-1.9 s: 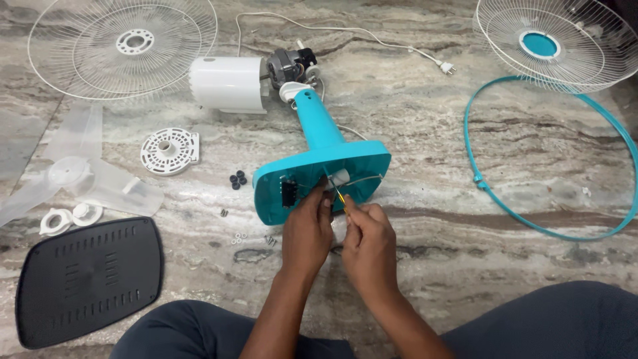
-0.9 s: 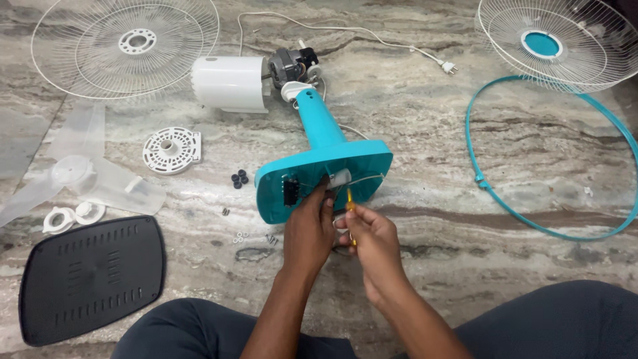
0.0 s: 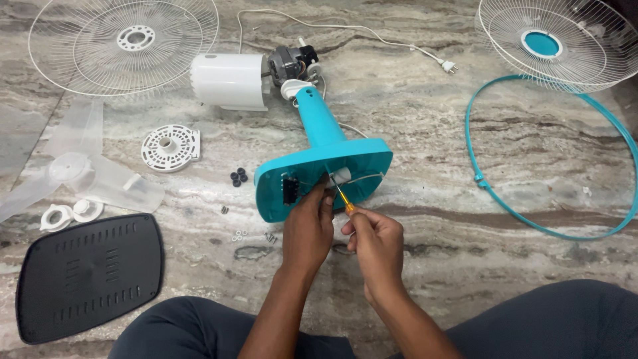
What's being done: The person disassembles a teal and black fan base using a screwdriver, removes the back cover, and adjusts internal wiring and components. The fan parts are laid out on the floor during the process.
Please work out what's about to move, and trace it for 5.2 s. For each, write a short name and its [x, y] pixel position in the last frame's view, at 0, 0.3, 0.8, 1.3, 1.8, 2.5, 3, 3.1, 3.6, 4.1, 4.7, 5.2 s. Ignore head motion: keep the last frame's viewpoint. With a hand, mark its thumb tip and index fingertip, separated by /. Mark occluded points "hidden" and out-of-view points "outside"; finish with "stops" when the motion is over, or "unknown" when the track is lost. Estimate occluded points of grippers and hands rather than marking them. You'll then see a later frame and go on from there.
left hand: [328, 196]/[327, 177] [327, 196]/[326, 178] [328, 197]/[326, 180] [327, 197]/[327, 179] [327, 197]/[326, 178] [327, 197]/[326, 178] [334, 192]/[339, 198] [340, 193]/[347, 204] [341, 197]/[348, 205] [339, 194]/[341, 202] [339, 201]/[343, 199] [339, 195]/[339, 203]
right hand: [354, 215]/[342, 213] [353, 216]/[340, 213] [353, 217]/[342, 215] [353, 219]/[341, 214] [348, 219]/[344, 213] [353, 216]/[353, 197] [351, 218]/[348, 196] [352, 219]/[348, 196] [356, 216]/[347, 208] [342, 220]/[348, 210] [353, 216]/[345, 213] [343, 224]/[345, 212]

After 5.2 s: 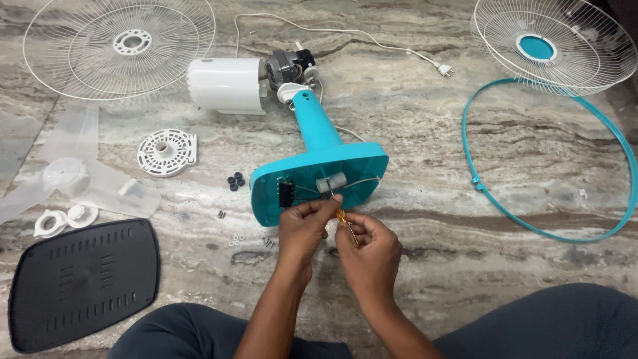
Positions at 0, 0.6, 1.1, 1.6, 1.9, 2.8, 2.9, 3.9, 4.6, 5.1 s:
left hand: [338, 199]/[338, 207] [336, 200]/[340, 203] [339, 198]/[338, 207] [335, 199]/[341, 208] [334, 201]/[340, 207] [333, 200]/[339, 206] [333, 199]/[339, 207] [330, 201]/[343, 203] [329, 184]/[339, 194] [327, 188]/[337, 194]

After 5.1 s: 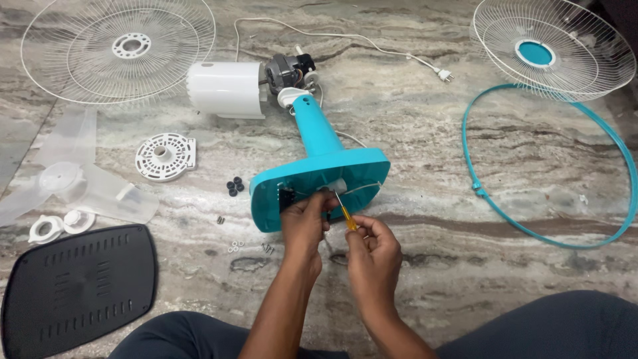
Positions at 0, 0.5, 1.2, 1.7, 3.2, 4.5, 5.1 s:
yellow-handled screwdriver: [349, 218] [366, 216] [381, 220] [422, 194] [417, 197] [355, 208] [329, 204]
left hand: [325, 193]/[335, 199] [336, 206]/[339, 209] [368, 235]/[366, 226] [407, 219]/[401, 208] [400, 208]/[400, 205] [282, 201]/[274, 197] [292, 195]/[288, 192]
right hand: [351, 232]/[351, 221] [356, 226]/[355, 215] [366, 232]/[367, 229] [411, 206]/[413, 201] [403, 209]/[408, 205] [341, 202]/[342, 198] [331, 212]/[322, 210]

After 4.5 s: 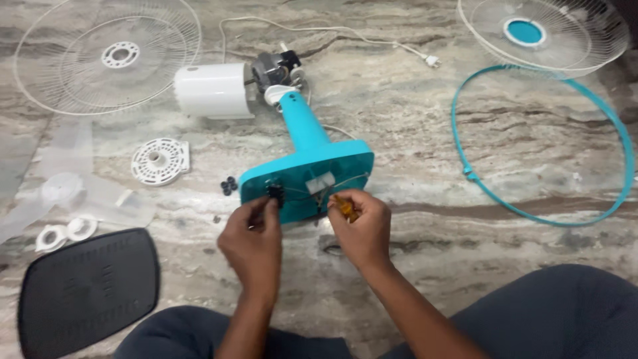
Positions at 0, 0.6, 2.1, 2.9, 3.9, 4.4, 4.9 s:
yellow-handled screwdriver: [345, 207] [320, 205] [327, 218] [325, 222] [323, 219] [322, 220] [328, 217]
teal fan base with stand and motor: [308, 160] [314, 167] [329, 160] stops
left hand: [272, 205]/[265, 202] [281, 198]/[277, 196] [296, 198]/[295, 197] [295, 199]/[295, 200] [295, 199]/[297, 205] stops
right hand: [331, 202]/[332, 199] [322, 213]/[315, 212] [330, 227]/[330, 221] [324, 230]/[327, 216] [322, 221]/[322, 223] [320, 225]/[325, 212] [323, 218]/[328, 207]

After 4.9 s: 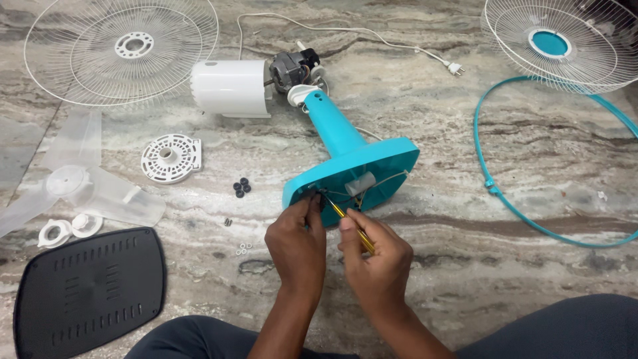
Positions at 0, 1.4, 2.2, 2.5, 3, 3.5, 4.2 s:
yellow-handled screwdriver: [350, 222] [350, 222] [341, 217] [345, 217] [342, 216] [340, 228] [339, 231]
left hand: [314, 200]/[314, 208] [316, 199]/[315, 206] [316, 199]/[317, 203] [315, 199]/[315, 206] [320, 199]/[316, 202] [327, 204]/[332, 206] [327, 206]/[334, 206]
right hand: [344, 223]/[350, 211] [346, 222]/[352, 207] [341, 228]/[344, 209] [346, 231]/[342, 215] [345, 232]/[340, 219] [331, 231]/[348, 209] [339, 245]/[342, 237]

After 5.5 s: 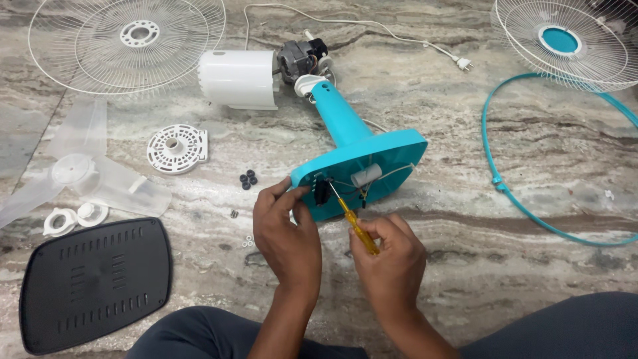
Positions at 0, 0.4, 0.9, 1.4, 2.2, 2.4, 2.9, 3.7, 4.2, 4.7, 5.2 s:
left hand: [299, 204]/[304, 190] [304, 202]/[306, 190] [322, 191]/[317, 180] [322, 189]/[319, 181] [308, 205]/[319, 182] [308, 207]/[319, 184] [309, 207]/[318, 185] [308, 206]/[319, 183] [317, 203]/[322, 186] [326, 192]/[323, 185] [325, 194]/[323, 186]
right hand: [354, 231]/[363, 227] [348, 216]/[358, 233] [356, 219]/[352, 217] [356, 219]/[355, 211] [355, 223]/[357, 208] [355, 226]/[360, 209] [357, 222]/[356, 206] [355, 223]/[365, 205] [358, 217]/[361, 207] [358, 218]/[361, 209] [352, 223]/[356, 206]

